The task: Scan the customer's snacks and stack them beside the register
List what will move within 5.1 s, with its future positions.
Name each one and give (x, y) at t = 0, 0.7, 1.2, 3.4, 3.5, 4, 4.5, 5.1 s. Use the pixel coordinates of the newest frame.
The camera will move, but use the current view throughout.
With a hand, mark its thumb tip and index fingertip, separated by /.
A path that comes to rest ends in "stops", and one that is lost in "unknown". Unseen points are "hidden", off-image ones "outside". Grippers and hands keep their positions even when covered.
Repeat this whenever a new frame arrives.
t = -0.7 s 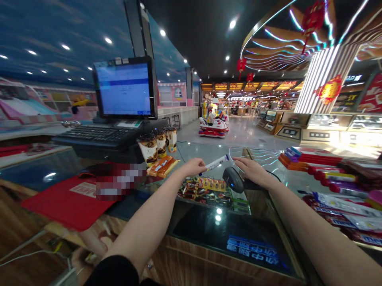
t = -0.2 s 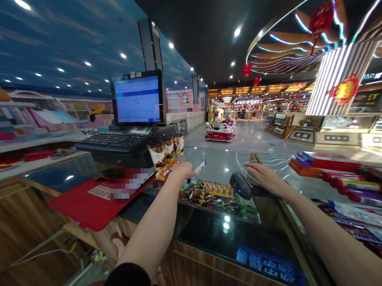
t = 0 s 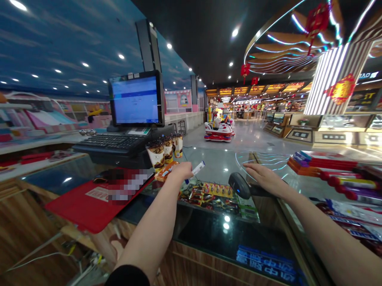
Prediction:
white and blue candy stick pack: (195, 171) (194, 168) hidden (185, 168) stops
white and blue candy stick pack: hidden hidden hidden hidden (318, 191) (310, 178) (283, 170) (285, 167)
left hand: (192, 176)/(191, 172) (197, 178)/(199, 178) unknown
right hand: (247, 169)/(242, 166) (249, 171)/(245, 169) (251, 171)/(246, 169) (344, 194)/(320, 186) (340, 190)/(322, 184) (322, 178)/(314, 177) (291, 171)/(288, 172) (295, 169)/(289, 169)

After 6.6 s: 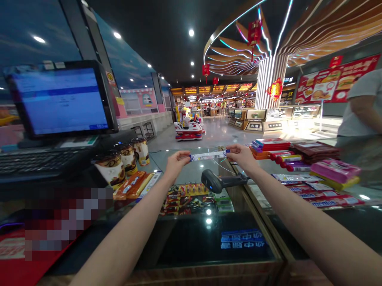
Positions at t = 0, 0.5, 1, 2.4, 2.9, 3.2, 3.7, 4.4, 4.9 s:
black handheld barcode scanner: (219, 183) (219, 183) (219, 183) (215, 177) (213, 177) (213, 178) (213, 178) (216, 181) (216, 181)
white and blue candy stick pack: (208, 156) (201, 168) (196, 172) (190, 170) (191, 170) (191, 170) (190, 170) (191, 171) (177, 178)
left hand: (193, 158)/(190, 154) (189, 171)/(187, 166) (183, 175)/(187, 173) (178, 174)/(182, 171) (178, 174)/(182, 171) (178, 174)/(182, 171) (178, 174)/(182, 171) (179, 175)/(182, 172) (168, 189)/(170, 179)
right hand: (226, 155)/(226, 150) (219, 163)/(216, 162) (219, 168)/(213, 166) (226, 184)/(220, 175) (223, 184)/(219, 176) (222, 185)/(219, 177) (223, 187)/(217, 174) (222, 168)/(218, 164) (192, 184)/(185, 182)

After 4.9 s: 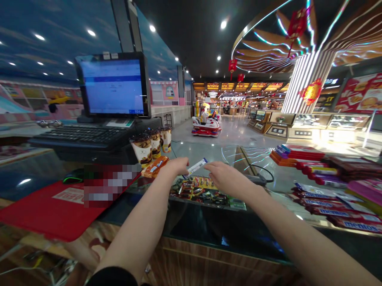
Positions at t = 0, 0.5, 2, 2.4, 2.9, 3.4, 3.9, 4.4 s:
white and blue candy stick pack: (196, 166) (187, 170) (176, 170) stops
left hand: (187, 175)/(188, 167) (180, 178)/(182, 171) (171, 185)/(171, 182) (174, 174)/(176, 170) (192, 161)/(196, 155) (224, 154)/(227, 151) (270, 161)/(273, 159) (309, 190)/(315, 187)
right hand: (212, 174)/(204, 171) (195, 175)/(190, 170) (182, 174)/(180, 168) (189, 168)/(186, 166) (216, 156)/(211, 154) (269, 159)/(260, 157) (299, 158)/(287, 156) (324, 154)/(319, 150)

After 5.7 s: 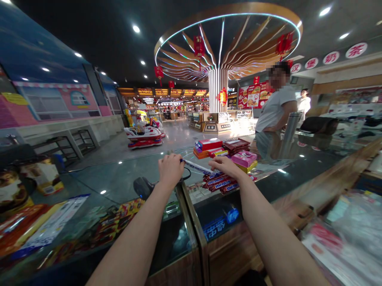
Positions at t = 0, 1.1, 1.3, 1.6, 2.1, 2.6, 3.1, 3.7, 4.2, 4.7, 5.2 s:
black handheld barcode scanner: (145, 188) (145, 188) (145, 188) (145, 188) (145, 188) (149, 196) (147, 196) (149, 194) (152, 194) (154, 192) (157, 193)
white and blue candy stick pack: (198, 167) (165, 162) (145, 165) (127, 177) (132, 178) (119, 188) (119, 192) (119, 193) (118, 194) stops
left hand: (184, 162)/(183, 162) (147, 165)/(150, 163) (127, 171)/(133, 169) (112, 185)/(121, 173) (121, 183)/(125, 175) (114, 191)/(117, 188) (112, 198)/(119, 193) stops
right hand: (210, 163)/(211, 168) (188, 160)/(191, 161) (171, 159)/(175, 160) (155, 168)/(157, 166) (159, 172)/(159, 168) (163, 183)/(158, 179) (162, 200)/(155, 186) (165, 197)/(157, 189) (166, 197)/(160, 191) (166, 196)/(161, 190) (165, 200)/(160, 188)

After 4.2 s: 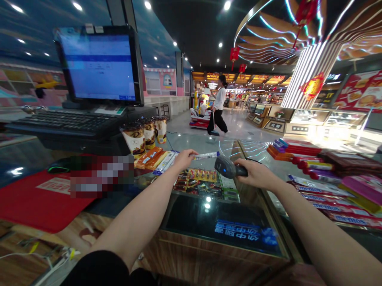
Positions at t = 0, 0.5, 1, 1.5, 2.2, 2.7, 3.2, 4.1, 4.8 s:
white and blue candy stick pack: (205, 156) (206, 156) (205, 156) (205, 156) (192, 159) (188, 158) (180, 157) (178, 160) (178, 160)
left hand: (194, 157)/(198, 155) (194, 157)/(198, 155) (194, 156)/(198, 155) (194, 156)/(197, 155) (188, 161)/(184, 161) (190, 169)/(194, 166) (177, 168)/(185, 164) (176, 163)/(182, 159) (168, 152)/(178, 147)
right hand: (240, 176)/(234, 168) (240, 175)/(235, 168) (238, 178)/(233, 166) (241, 169)/(235, 159) (248, 155)/(243, 154) (252, 156)/(247, 155) (251, 156)/(246, 158) (253, 154)/(247, 155) (258, 152)/(252, 154)

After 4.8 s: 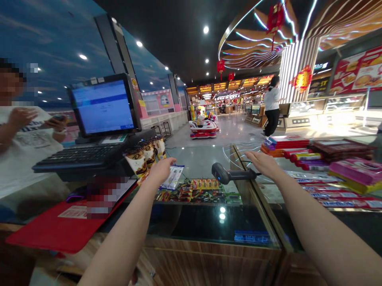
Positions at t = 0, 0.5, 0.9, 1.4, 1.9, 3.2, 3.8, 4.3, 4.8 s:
white and blue candy stick pack: (307, 175) (307, 175) (307, 175) (307, 175) (303, 168) (267, 155) (219, 155) (209, 164) (209, 165)
left hand: (167, 168)/(176, 162) (188, 163)/(196, 159) (200, 153)/(204, 149) (244, 151)/(248, 149) (281, 165)/(287, 163) (248, 155)/(252, 151) (206, 157)/(209, 153) (201, 167)/(203, 162) (202, 168)/(202, 167)
right hand: (247, 154)/(244, 157) (249, 152)/(250, 158) (253, 149)/(254, 156) (286, 154)/(286, 161) (320, 168)/(311, 166) (282, 162)/(275, 154) (238, 159)/(229, 153) (229, 162)/(221, 158) (226, 161)/(221, 159)

